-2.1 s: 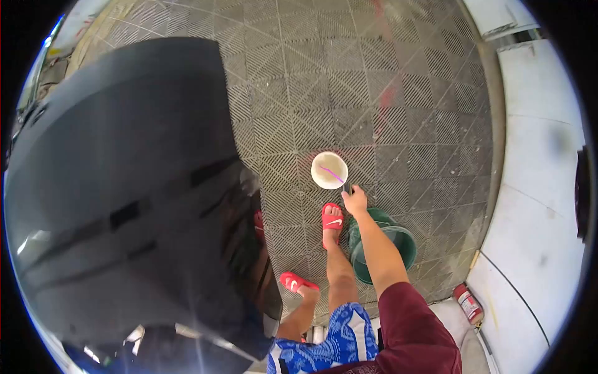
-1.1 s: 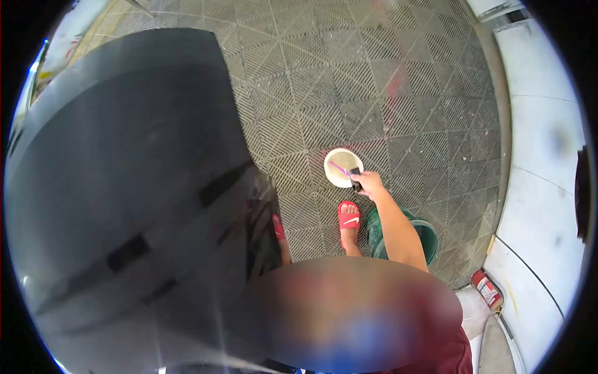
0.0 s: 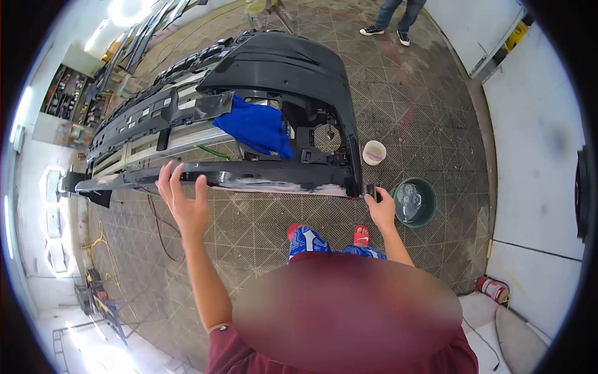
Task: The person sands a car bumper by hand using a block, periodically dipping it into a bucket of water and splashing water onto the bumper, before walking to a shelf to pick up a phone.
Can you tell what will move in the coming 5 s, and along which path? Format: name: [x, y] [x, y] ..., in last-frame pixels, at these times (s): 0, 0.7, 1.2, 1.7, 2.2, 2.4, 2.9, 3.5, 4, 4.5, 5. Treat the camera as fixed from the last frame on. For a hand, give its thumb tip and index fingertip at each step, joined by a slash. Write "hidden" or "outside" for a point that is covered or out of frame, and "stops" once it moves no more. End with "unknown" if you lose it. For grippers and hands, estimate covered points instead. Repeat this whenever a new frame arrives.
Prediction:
small dark sanding block: [372, 193] [325, 205] [325, 196] [324, 194] [341, 190] [331, 191] [317, 189] [314, 189] [346, 191] [320, 194] [349, 195]
left hand: [199, 175]/[176, 164] [208, 190]/[212, 157] stops
right hand: [367, 194]/[373, 188] [320, 200]/[332, 196] [323, 193]/[332, 188] [329, 191]/[339, 184] [335, 188]/[343, 184] [332, 188]/[341, 182] [325, 187]/[334, 180] [320, 188]/[330, 180] [340, 188]/[347, 184] [323, 191]/[332, 186] [343, 192]/[351, 191]

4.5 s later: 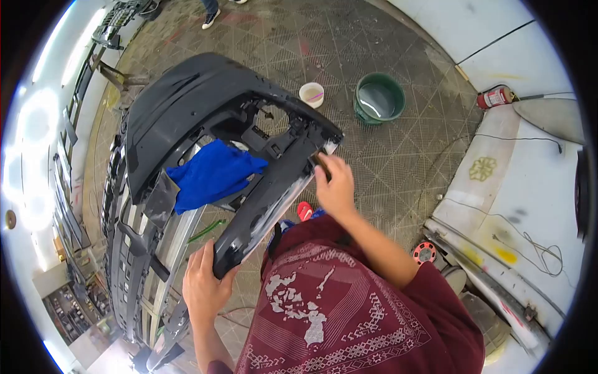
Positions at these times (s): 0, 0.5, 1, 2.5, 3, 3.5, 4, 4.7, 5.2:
small dark sanding block: [321, 166] [340, 142] [326, 160] [320, 170] [339, 147] [328, 155] [318, 159] [328, 156] [324, 161]
right hand: [321, 161]/[323, 149] [334, 145]/[337, 137] [321, 159]/[323, 146] [320, 163]/[322, 151] [333, 151]/[333, 144] [321, 157]/[322, 147] [318, 152]/[319, 139] [322, 160]/[324, 149] [322, 159]/[324, 147]

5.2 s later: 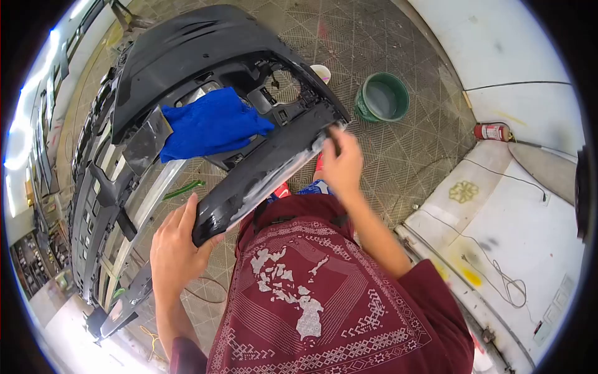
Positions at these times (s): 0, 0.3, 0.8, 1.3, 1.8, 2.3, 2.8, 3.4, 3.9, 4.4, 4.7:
small dark sanding block: [333, 140] [336, 138] [311, 161] [373, 147] [380, 142] [418, 177] [429, 179] [434, 173] [433, 171] stops
left hand: [219, 235]/[193, 193] [219, 236]/[192, 194] [220, 241]/[188, 199] [219, 252]/[191, 213] [292, 229]/[269, 202] [327, 172]/[299, 153] [336, 149]/[326, 123] [332, 165]/[317, 135] [348, 151]/[338, 122] [344, 162]/[330, 135] [326, 174]/[303, 150]
right hand: [331, 138]/[336, 126] [328, 139]/[331, 128] [309, 159]/[315, 142] [367, 144]/[368, 139] [378, 139]/[377, 136] [416, 175]/[418, 173] [425, 178]/[427, 175] [429, 172]/[430, 173] [429, 172]/[431, 170] [423, 172]/[425, 171] [428, 168]/[431, 165]

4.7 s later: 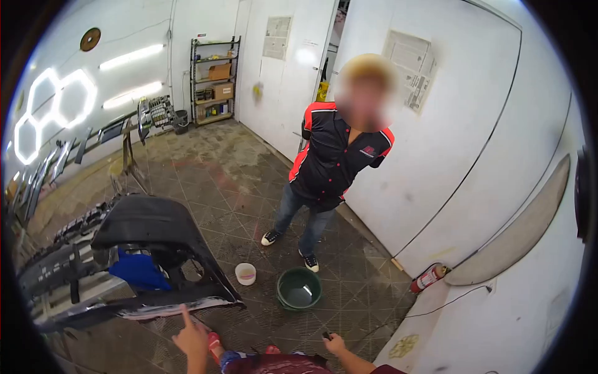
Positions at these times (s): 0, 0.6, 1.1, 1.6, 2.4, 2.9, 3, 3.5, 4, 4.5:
small dark sanding block: [327, 337] [335, 351] [332, 349] [239, 310] [180, 306] [129, 313] [146, 307] [160, 308] [130, 311] [157, 306]
left hand: [198, 326]/[180, 303] [218, 323]/[204, 301] [230, 322]/[223, 311] [133, 331]/[120, 314] [112, 315]/[107, 296] stops
right hand: [322, 336]/[329, 334] [330, 352]/[337, 351] [327, 348]/[331, 346] [235, 316]/[239, 308] [172, 307]/[178, 302] [131, 312]/[136, 304] [142, 310]/[147, 304] [155, 309]/[161, 303] [135, 313]/[140, 306] [153, 311]/[158, 303]

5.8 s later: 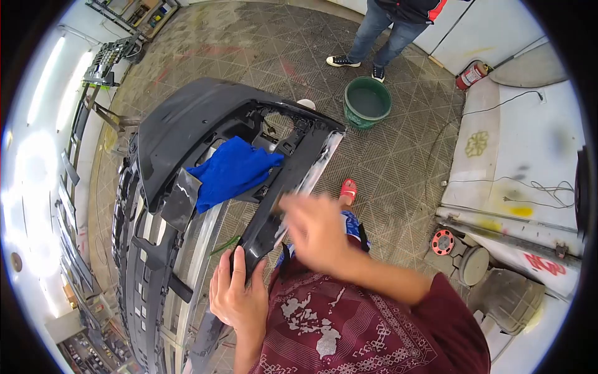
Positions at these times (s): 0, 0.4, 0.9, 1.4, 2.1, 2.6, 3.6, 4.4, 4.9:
small dark sanding block: [280, 207] [289, 203] [298, 185] [323, 158] [321, 161] [303, 184] [335, 146] [413, 179] [432, 154]
left hand: [260, 261]/[237, 246] [261, 262]/[238, 248] [259, 263]/[239, 248] [259, 261]/[238, 247] [260, 263]/[239, 249] [258, 261]/[237, 247] [259, 266]/[236, 250] [283, 270]/[252, 257] [319, 215]/[285, 200]
right hand: [298, 202]/[295, 186] [307, 197]/[304, 181] [311, 189]/[306, 176] [317, 165]/[315, 153] [314, 172]/[313, 159] [306, 191]/[305, 176] [319, 168]/[319, 155] [412, 179]/[414, 175] [444, 201]/[446, 199]

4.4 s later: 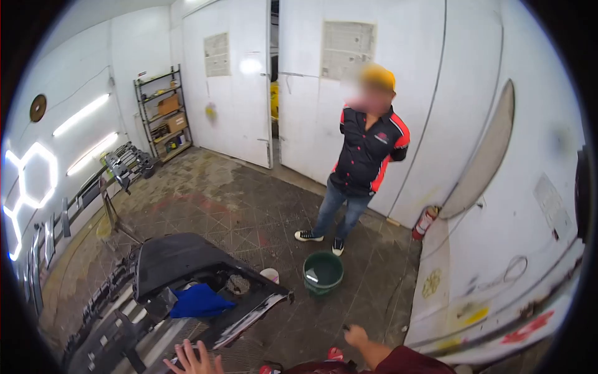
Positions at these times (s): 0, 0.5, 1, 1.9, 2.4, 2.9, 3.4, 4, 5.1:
small dark sanding block: [347, 328] [366, 306] [381, 286] [322, 274] [320, 281] [313, 259] [229, 329] [311, 276] [301, 289]
left hand: [216, 357]/[198, 342] [250, 341]/[226, 323] [279, 319]/[260, 301] [263, 337]/[241, 323] [252, 341]/[237, 330] [277, 316]/[267, 303] [245, 345]/[225, 334] [290, 299]/[279, 291] [279, 305]/[272, 302]
right hand: [344, 328]/[348, 325] [391, 341]/[394, 340] [376, 287]/[377, 286] [321, 275]/[318, 270] [323, 282]/[318, 281] [318, 260]/[311, 261] [244, 323]/[233, 327] [310, 280]/[305, 272] [298, 290]/[297, 286]

